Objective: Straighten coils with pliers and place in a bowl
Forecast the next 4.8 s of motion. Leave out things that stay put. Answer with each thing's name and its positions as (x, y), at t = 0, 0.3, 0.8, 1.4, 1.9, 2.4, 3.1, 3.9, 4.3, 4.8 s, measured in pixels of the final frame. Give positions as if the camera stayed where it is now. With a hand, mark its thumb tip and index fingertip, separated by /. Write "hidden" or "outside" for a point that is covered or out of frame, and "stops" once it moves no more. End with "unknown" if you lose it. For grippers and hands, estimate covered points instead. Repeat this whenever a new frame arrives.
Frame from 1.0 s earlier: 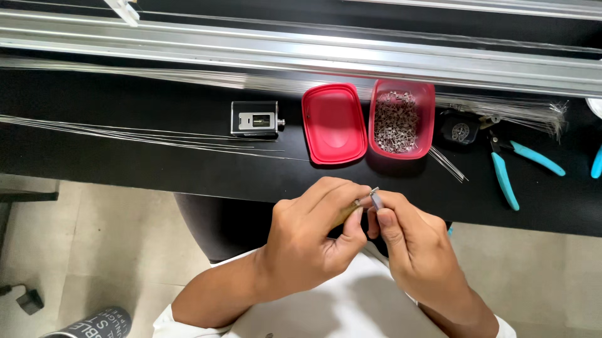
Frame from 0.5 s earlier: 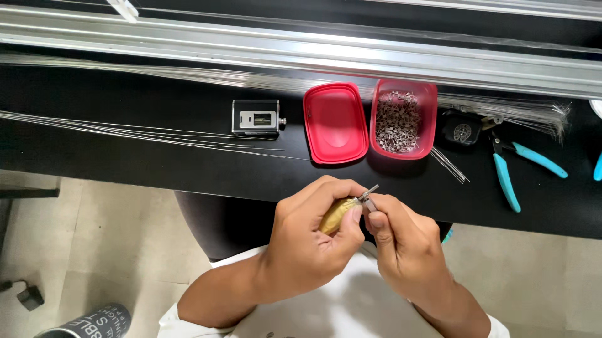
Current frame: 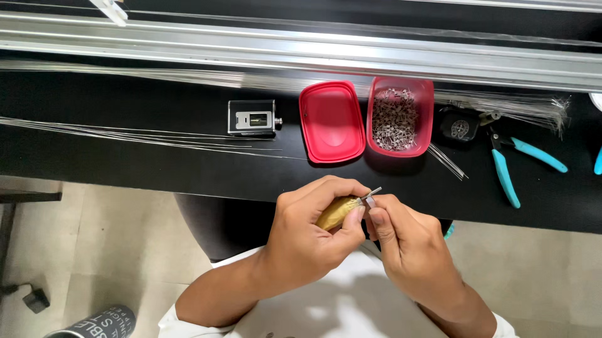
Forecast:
wooden-handled coil rod tool: (340, 209) (341, 207) (347, 126) (312, 120) (344, 198) (339, 213) (339, 210) (340, 208) (344, 211) (343, 206)
dark-handled flat-nose pliers: (372, 204) (374, 200) (404, 204) (403, 200) (425, 188) (430, 194) (418, 185) (370, 204) (372, 205) (375, 200)
small metal wire coil: hidden hidden hidden hidden (390, 188) (386, 195) (382, 196) (365, 194) (369, 198) (372, 192)
left hand: (356, 210)/(365, 195) (355, 208)/(364, 194) (349, 133)/(353, 90) (331, 112)/(327, 112) (378, 193)/(379, 193) (362, 213)/(378, 194) (349, 206)/(379, 197) (354, 205)/(362, 193) (356, 211)/(364, 196) (358, 207)/(368, 197)
right hand: (378, 213)/(367, 218) (381, 206)/(369, 221) (414, 205)/(391, 215) (387, 206)/(386, 215) (394, 192)/(392, 186) (392, 196)/(392, 194) (382, 198)/(390, 183) (377, 213)/(369, 211) (379, 212)/(370, 223) (382, 208)/(372, 219)

